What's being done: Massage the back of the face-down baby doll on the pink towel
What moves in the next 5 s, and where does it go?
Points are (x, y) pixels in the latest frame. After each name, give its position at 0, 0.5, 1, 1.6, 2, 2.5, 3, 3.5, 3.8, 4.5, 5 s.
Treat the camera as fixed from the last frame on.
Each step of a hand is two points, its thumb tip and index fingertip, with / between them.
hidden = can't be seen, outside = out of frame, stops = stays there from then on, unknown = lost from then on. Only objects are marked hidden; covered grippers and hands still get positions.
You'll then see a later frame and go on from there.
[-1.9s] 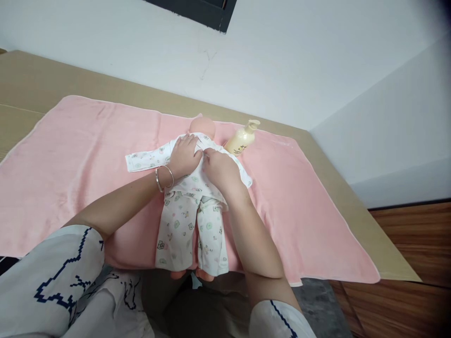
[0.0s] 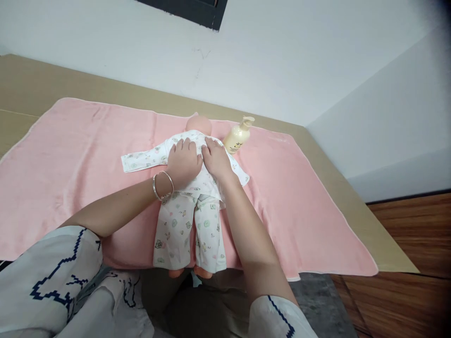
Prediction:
left hand: (198, 155)/(195, 145) (196, 151)/(191, 136) (198, 156)/(191, 140) (198, 156)/(194, 143) (193, 144)/(190, 137) (192, 145)/(193, 138) (192, 145)/(193, 138) (196, 152)/(193, 150) (190, 145)/(186, 135) (193, 148)/(190, 139) (190, 143)/(189, 145)
right hand: (205, 145)/(203, 139) (204, 148)/(201, 150) (202, 146)/(203, 137) (205, 144)/(201, 139) (197, 146)/(199, 136) (200, 144)/(199, 136) (202, 147)/(204, 140) (200, 147)/(203, 136) (194, 153)/(200, 141) (199, 149)/(198, 139) (195, 154)/(195, 145)

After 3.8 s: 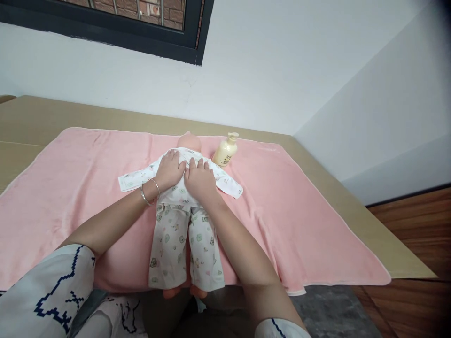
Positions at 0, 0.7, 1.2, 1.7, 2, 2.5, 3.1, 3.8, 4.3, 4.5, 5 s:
left hand: (183, 162)/(180, 153) (186, 164)/(183, 156) (183, 161)/(183, 162) (183, 164)/(182, 165) (183, 162)/(183, 156) (182, 163)/(184, 157) (183, 165)/(186, 159) (183, 161)/(190, 152) (204, 127)/(223, 131) (208, 126)/(224, 131) (200, 146)/(217, 152)
right hand: (187, 169)/(192, 158) (191, 165)/(190, 156) (187, 170)/(188, 162) (191, 169)/(190, 163) (194, 162)/(194, 155) (198, 163)/(193, 153) (192, 166)/(189, 155) (204, 156)/(206, 140) (229, 154)/(234, 129) (229, 153)/(229, 132) (229, 150)/(226, 134)

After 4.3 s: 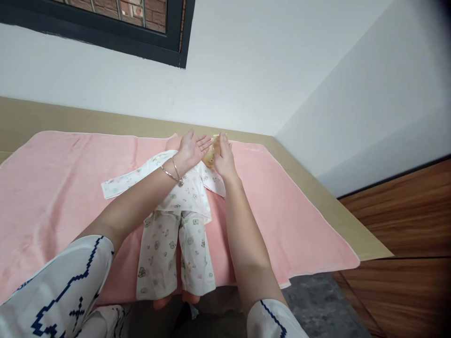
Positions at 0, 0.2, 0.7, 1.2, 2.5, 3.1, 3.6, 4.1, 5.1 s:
left hand: (190, 130)/(209, 134) (194, 128)/(210, 133) (187, 148)/(204, 155) (160, 142)/(184, 146) (163, 179)/(175, 140) (209, 223)/(202, 169) (144, 144)/(155, 129) (161, 158)/(169, 159) (170, 167)/(173, 161)
right hand: (216, 156)/(219, 131) (215, 155)/(215, 134) (215, 152)/(212, 136) (171, 161)/(171, 136) (160, 217)/(167, 167) (204, 164)/(196, 135) (141, 217)/(153, 163) (168, 175)/(166, 157) (175, 176)/(175, 164)

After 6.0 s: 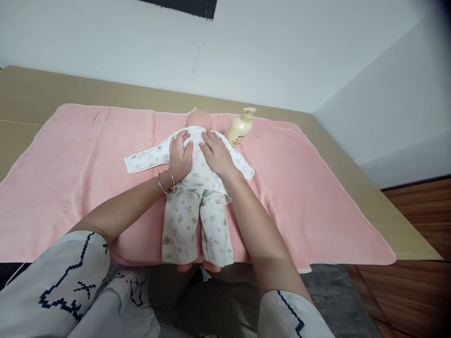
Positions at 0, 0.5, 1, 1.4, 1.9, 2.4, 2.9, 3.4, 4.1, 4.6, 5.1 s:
left hand: (192, 141)/(191, 132) (190, 142)/(192, 135) (197, 148)/(196, 137) (196, 148)/(198, 138) (197, 149)/(197, 136) (202, 153)/(202, 151) (198, 145)/(196, 134) (200, 152)/(202, 155) (201, 151)/(198, 146) (200, 149)/(196, 140) (195, 142)/(197, 141)
right hand: (201, 143)/(201, 133) (193, 152)/(189, 141) (203, 143)/(206, 133) (204, 149)/(199, 145) (205, 148)/(201, 149) (204, 145)/(203, 134) (204, 145)/(201, 137) (206, 147)/(203, 135) (205, 146)/(203, 134) (207, 145)/(202, 139) (205, 149)/(202, 152)

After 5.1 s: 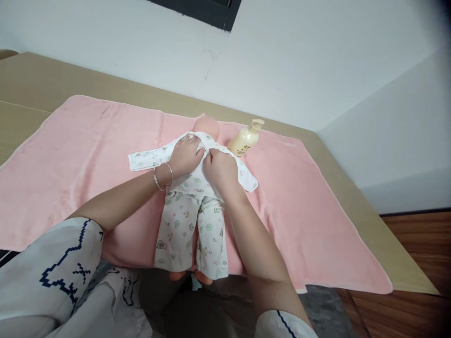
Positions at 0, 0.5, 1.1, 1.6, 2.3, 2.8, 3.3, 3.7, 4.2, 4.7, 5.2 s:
left hand: (202, 147)/(203, 145) (203, 153)/(204, 148) (202, 152)/(203, 141) (202, 145)/(201, 142) (201, 147)/(204, 144) (200, 150)/(204, 144) (219, 130)/(231, 126) (226, 109)/(247, 117) (236, 102)/(252, 115) (202, 116)/(236, 125) (189, 107)/(216, 114)
right hand: (211, 154)/(207, 157) (211, 151)/(207, 145) (209, 149)/(208, 140) (213, 149)/(209, 133) (211, 149)/(206, 135) (206, 152)/(203, 140) (239, 139)/(249, 115) (245, 143)/(262, 117) (247, 141)/(252, 120) (245, 132)/(249, 118) (240, 133)/(238, 128)

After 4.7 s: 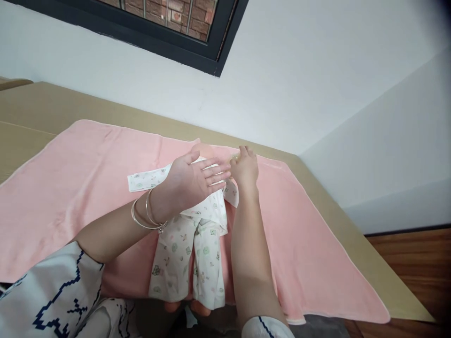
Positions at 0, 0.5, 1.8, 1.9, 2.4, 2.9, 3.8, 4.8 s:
left hand: (200, 148)/(228, 155) (189, 141)/(211, 146) (274, 240)/(277, 169) (248, 195)/(247, 141) (265, 233)/(262, 176) (250, 209)/(261, 152) (249, 206)/(254, 165) (208, 156)/(211, 148)
right hand: (236, 158)/(239, 145) (232, 160)/(230, 154) (253, 188)/(224, 150) (242, 198)/(212, 161) (295, 188)/(273, 153) unknown

